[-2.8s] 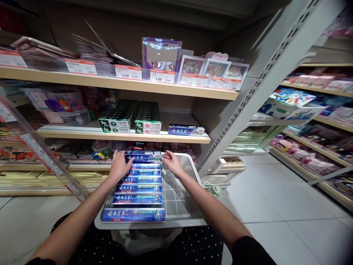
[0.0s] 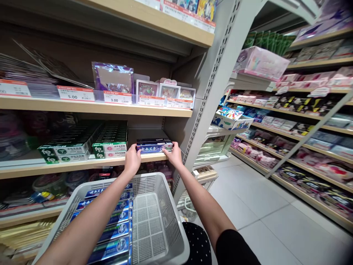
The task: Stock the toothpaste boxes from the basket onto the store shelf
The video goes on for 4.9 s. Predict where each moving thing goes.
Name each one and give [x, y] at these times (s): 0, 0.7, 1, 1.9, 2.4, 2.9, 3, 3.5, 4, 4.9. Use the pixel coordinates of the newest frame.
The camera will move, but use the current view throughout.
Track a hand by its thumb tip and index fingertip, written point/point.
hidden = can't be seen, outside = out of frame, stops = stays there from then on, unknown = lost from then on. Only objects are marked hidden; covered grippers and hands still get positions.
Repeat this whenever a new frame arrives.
blue toothpaste box: hidden hidden [96, 199] [110, 194] [111, 192] [113, 190] [113, 191] [116, 191] [156, 153] [156, 148]
left hand: [140, 149]/[138, 144] [113, 215]/[121, 200] outside [94, 195]/[94, 190] [92, 195]/[93, 191] [93, 194]/[94, 190] [93, 194]/[94, 191] [96, 194]/[96, 192] [139, 155]/[138, 150] [140, 152]/[139, 147]
right hand: [164, 149]/[170, 142] [147, 197]/[146, 180] outside/[113, 249] [131, 185]/[135, 184] [134, 187]/[134, 183] [136, 185]/[135, 183] [136, 185]/[135, 183] [135, 184]/[138, 180] [165, 152]/[174, 146] [166, 150]/[172, 143]

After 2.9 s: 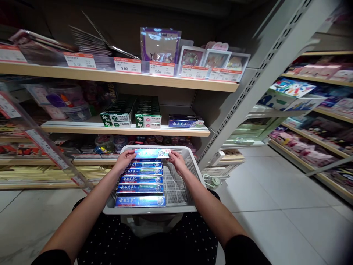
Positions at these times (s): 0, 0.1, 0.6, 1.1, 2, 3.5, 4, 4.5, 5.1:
blue toothpaste box: [152, 153] [152, 154] [156, 154] [190, 128] [189, 125] [186, 123] stops
left hand: [138, 153]/[136, 152] [138, 154]/[137, 152] [141, 153]/[139, 152] [174, 128]/[173, 124] [174, 126]/[173, 122] [138, 155]/[133, 150] [134, 155]/[134, 147] [136, 150]/[134, 147] [136, 148]/[134, 146]
right hand: [169, 153]/[167, 151] [169, 153]/[167, 152] [169, 152]/[171, 150] [198, 129]/[207, 124] [198, 127]/[205, 121] [159, 161]/[162, 152] [162, 159]/[163, 151] [168, 152]/[167, 148] [166, 152]/[167, 148]

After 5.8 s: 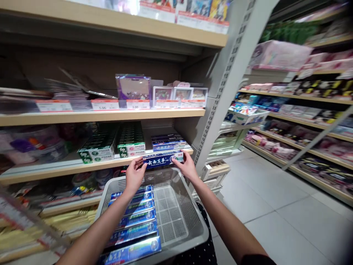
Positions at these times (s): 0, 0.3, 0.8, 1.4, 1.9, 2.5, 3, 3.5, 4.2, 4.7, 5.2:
blue toothpaste box: [163, 159] [172, 150] [170, 148] [168, 145] stops
blue toothpaste box: hidden hidden hidden hidden hidden [134, 191] [138, 189] [140, 189] [139, 185] [141, 185] [159, 164]
left hand: [146, 163]/[142, 158] [158, 154]/[156, 149] [157, 151]/[155, 146] [156, 148]/[154, 143] [150, 170]/[153, 163] [120, 199]/[121, 191] [122, 191]/[119, 185] [125, 191]/[121, 188] [120, 186]/[121, 185] [125, 188]/[124, 186] [143, 169]/[139, 164]
right hand: [173, 159]/[179, 150] [182, 152]/[189, 143] [180, 149]/[185, 140] [177, 146]/[182, 139] [173, 159]/[175, 148] [148, 193]/[147, 184] [152, 188]/[152, 179] [155, 184]/[155, 181] [155, 181]/[154, 178] [155, 182]/[155, 179] [169, 165]/[175, 155]

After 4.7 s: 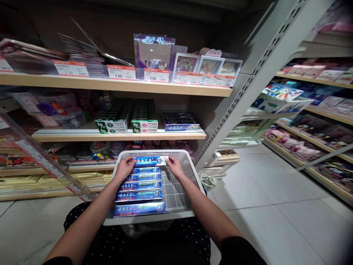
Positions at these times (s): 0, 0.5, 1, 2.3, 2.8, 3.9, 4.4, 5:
blue toothpaste box: [151, 160] [170, 143] [183, 129] [181, 126] stops
blue toothpaste box: [146, 170] [146, 170] [146, 170] [146, 170] [146, 170] [148, 163] stops
blue toothpaste box: [143, 177] [143, 177] [143, 177] [143, 177] [143, 177] [144, 171] [147, 165] [147, 165]
blue toothpaste box: [140, 186] [140, 186] [140, 186] [140, 186] [140, 186] [141, 180] [146, 173] [146, 173]
blue toothpaste box: [138, 196] [138, 196] [138, 196] hidden [137, 195] [141, 188] [145, 185] [145, 185]
blue toothpaste box: [140, 209] [140, 209] [140, 209] [140, 209] [140, 209] [141, 197] [147, 194] [147, 194]
left hand: [137, 160]/[135, 158] [155, 145]/[151, 141] [170, 131]/[168, 126] [173, 139]/[174, 128] [136, 182]/[139, 167] [147, 172]/[147, 160] [135, 164]/[131, 159] [133, 168]/[132, 166]
right hand: [165, 159]/[164, 157] [181, 145]/[188, 136] [195, 132]/[202, 124] [190, 132]/[203, 120] [153, 216]/[140, 194] [155, 199]/[143, 189] [166, 163]/[165, 157] [164, 160]/[162, 157]

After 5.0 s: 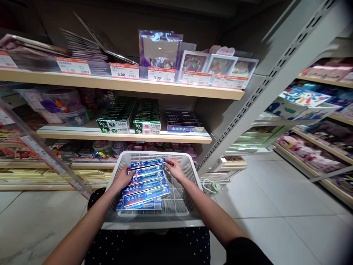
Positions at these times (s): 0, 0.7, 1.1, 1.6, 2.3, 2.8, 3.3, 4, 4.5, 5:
blue toothpaste box: [148, 163] [153, 156] [187, 135] [187, 130] stops
left hand: [133, 170]/[132, 168] [138, 162]/[136, 159] [171, 137]/[170, 132] [173, 133]/[171, 128] [172, 131]/[170, 126] [169, 146]/[170, 135] [134, 178]/[131, 170] [137, 166]/[129, 165] [134, 168]/[133, 163] [139, 168]/[134, 166]
right hand: [165, 164]/[164, 160] [170, 160]/[171, 152] [198, 139]/[206, 131] [199, 135]/[206, 129] [197, 132]/[204, 125] [196, 141]/[205, 130] [161, 174]/[161, 163] [163, 169]/[162, 164] [164, 166]/[163, 164] [165, 165]/[166, 161]

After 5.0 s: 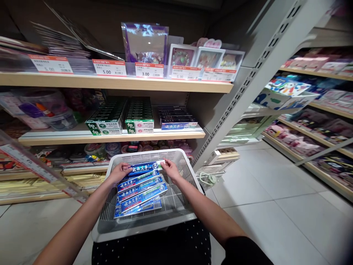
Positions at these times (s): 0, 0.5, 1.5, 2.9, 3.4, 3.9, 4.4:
blue toothpaste box: [146, 168] [157, 159] [180, 126] stops
blue toothpaste box: [138, 179] [138, 179] [138, 179] [139, 175] [140, 169] [147, 168] [147, 165]
blue toothpaste box: [140, 189] [140, 189] [140, 189] [137, 187] [141, 179] [146, 177] [146, 177]
blue toothpaste box: [144, 198] [144, 198] [144, 198] [139, 198] [137, 195] stops
left hand: [135, 167]/[130, 166] [143, 160]/[138, 155] [166, 128]/[163, 123] [128, 195]/[132, 182] [135, 169]/[133, 163] [134, 166]/[131, 165] [135, 166]/[134, 167]
right hand: [161, 163]/[162, 158] [169, 157]/[173, 149] [190, 128]/[198, 120] [144, 210]/[131, 178] [145, 188]/[143, 161] [162, 167]/[160, 163] [163, 162]/[162, 161]

